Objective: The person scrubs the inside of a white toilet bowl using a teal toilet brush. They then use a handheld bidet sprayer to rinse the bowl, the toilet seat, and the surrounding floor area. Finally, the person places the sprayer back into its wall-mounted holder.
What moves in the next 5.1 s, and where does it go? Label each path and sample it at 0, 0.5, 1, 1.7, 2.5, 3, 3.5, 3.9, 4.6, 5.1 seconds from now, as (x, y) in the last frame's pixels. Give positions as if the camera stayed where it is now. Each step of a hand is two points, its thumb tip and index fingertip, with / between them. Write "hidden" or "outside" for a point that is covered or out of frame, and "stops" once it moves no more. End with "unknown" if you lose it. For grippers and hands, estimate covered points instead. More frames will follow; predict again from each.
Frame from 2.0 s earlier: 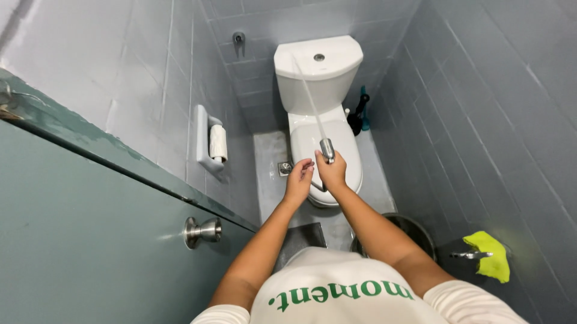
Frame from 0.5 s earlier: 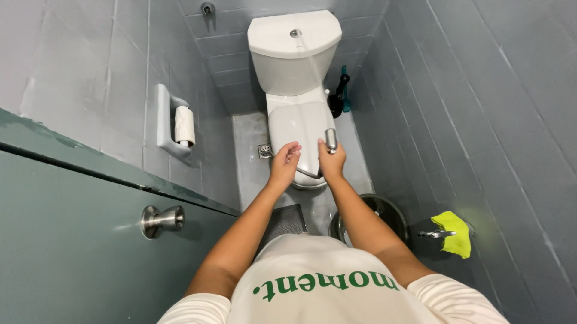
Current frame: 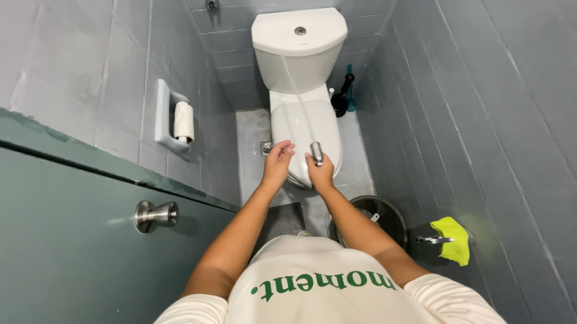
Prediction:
chrome handheld bidet sprayer: (316, 154) (299, 159) (290, 163) (284, 165) (315, 152) (340, 138) (309, 142) (284, 140) (274, 135) (271, 132)
left hand: (290, 151)/(289, 142) (274, 158)/(273, 149) (264, 168)/(263, 159) (252, 180)/(253, 171) (279, 164)/(282, 158) (307, 145)/(310, 141) (296, 149)/(297, 143) (269, 154)/(268, 147) (245, 157)/(245, 151) (248, 153)/(249, 147)
right hand: (309, 153)/(314, 159) (291, 160)/(298, 164) (281, 164)/(289, 168) (276, 166)/(283, 172) (305, 152)/(311, 160) (331, 137)/(333, 146) (300, 144)/(307, 148) (276, 144)/(283, 147) (267, 138)/(274, 141) (264, 133)/(272, 137)

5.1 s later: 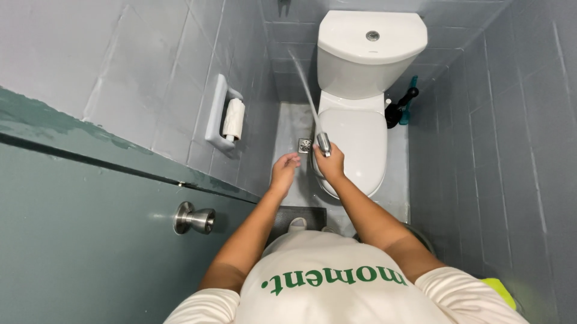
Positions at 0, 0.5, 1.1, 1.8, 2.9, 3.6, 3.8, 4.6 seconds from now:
chrome handheld bidet sprayer: (324, 144) (314, 151) (306, 159) (314, 174) (322, 207) (312, 217) (312, 219) (326, 176)
left hand: (295, 160)/(297, 154) (289, 161)/(290, 155) (289, 168)/(290, 162) (286, 178)/(287, 172) (291, 204)/(290, 199) (285, 215)/(284, 210) (282, 215)/(282, 211) (284, 204)/(286, 198)
right hand: (316, 144)/(322, 149) (302, 154)/(311, 158) (296, 165)/(305, 167) (305, 178)/(314, 181) (319, 215)/(327, 213) (311, 224)/(318, 219) (310, 227)/(317, 222) (316, 178)/(325, 183)

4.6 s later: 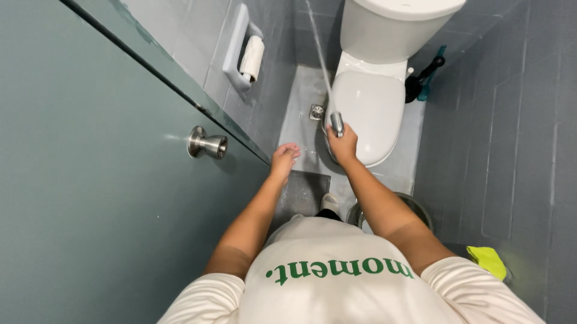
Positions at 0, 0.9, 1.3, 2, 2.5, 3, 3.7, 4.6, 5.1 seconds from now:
chrome handheld bidet sprayer: (337, 125) (363, 103) (393, 94) (428, 100) (417, 107) (414, 107) (422, 126) (410, 154) (415, 164)
left hand: (293, 150)/(295, 145) (310, 129)/(313, 126) (333, 118)/(336, 115) (375, 97)/(380, 98) (382, 94)/(388, 94) (391, 98)/(394, 98) (395, 117)/(401, 115) (382, 135)/(390, 133) (390, 147)/(396, 144)
right hand: (328, 126)/(335, 132) (353, 102)/(358, 111) (383, 91)/(384, 101) (420, 91)/(416, 102) (408, 100)/(404, 110) (407, 101)/(403, 111) (414, 118)/(409, 128) (404, 145)/(398, 150) (413, 154)/(404, 157)

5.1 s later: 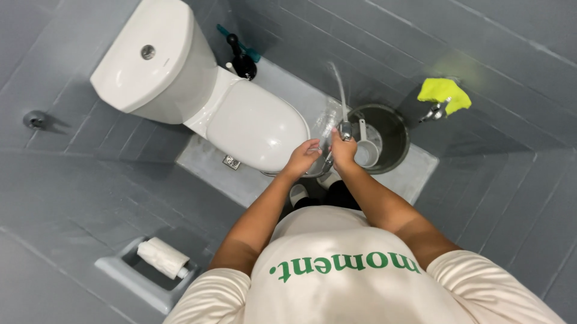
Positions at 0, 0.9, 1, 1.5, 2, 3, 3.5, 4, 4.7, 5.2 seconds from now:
chrome handheld bidet sprayer: (345, 131) (325, 137) (327, 133) (320, 140) (344, 148) (291, 128) (339, 141) (369, 164) (373, 172) (384, 191)
left hand: (321, 152)/(319, 142) (326, 165)/(317, 133) (329, 166)/(317, 133) (330, 166)/(322, 148) (344, 164)/(346, 155) (298, 144)/(296, 137) (329, 160)/(339, 153) (347, 177)/(365, 172) (352, 184)/(369, 182) (358, 194)/(376, 194)
right hand: (335, 129)/(335, 138) (311, 152)/(321, 145) (312, 150)/(323, 144) (310, 157)/(319, 149) (330, 156)/(339, 155) (283, 145)/(293, 139) (322, 150)/(335, 151) (351, 164)/(361, 170) (357, 171)/(367, 177) (368, 182)/(377, 191)

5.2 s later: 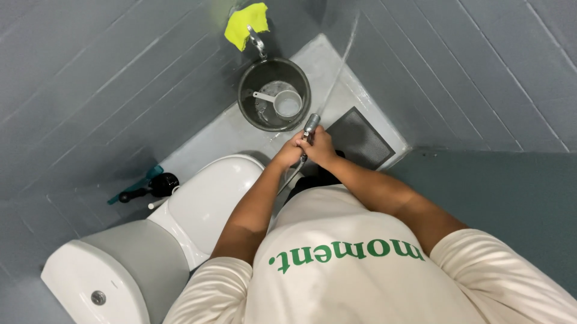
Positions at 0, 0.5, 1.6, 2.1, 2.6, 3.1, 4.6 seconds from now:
chrome handheld bidet sprayer: (311, 127) (329, 132) (359, 145) (360, 144) (317, 117) (289, 111) (294, 131)
left hand: (305, 151)/(312, 134) (320, 154)/(327, 141) (343, 156)/(353, 152) (344, 154)/(354, 151) (313, 136)/(318, 130) (295, 131)/(286, 118) (296, 148)/(298, 139)
right hand: (296, 140)/(309, 133) (315, 142)/(328, 139) (342, 145)/(352, 149) (343, 143)/(354, 148) (304, 129)/(315, 126) (283, 127)/(292, 119) (286, 148)/(297, 138)

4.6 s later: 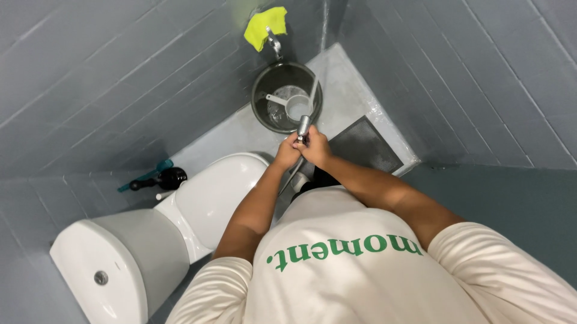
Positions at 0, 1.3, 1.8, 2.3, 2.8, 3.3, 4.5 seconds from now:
chrome handheld bidet sprayer: (303, 129) (363, 147) (362, 150) (310, 133) (271, 133) (252, 139) (240, 195)
left hand: (303, 146)/(306, 138) (348, 158)/(354, 157) (347, 158)/(351, 159) (304, 149)/(309, 145) (275, 150)/(276, 142) (266, 149)/(262, 145) (258, 188)/(245, 198)
right hand: (294, 145)/(305, 136) (346, 150)/(359, 152) (346, 150)/(357, 154) (296, 143)/(309, 139) (265, 150)/(274, 140) (259, 156)/(259, 142) (260, 202)/(247, 193)

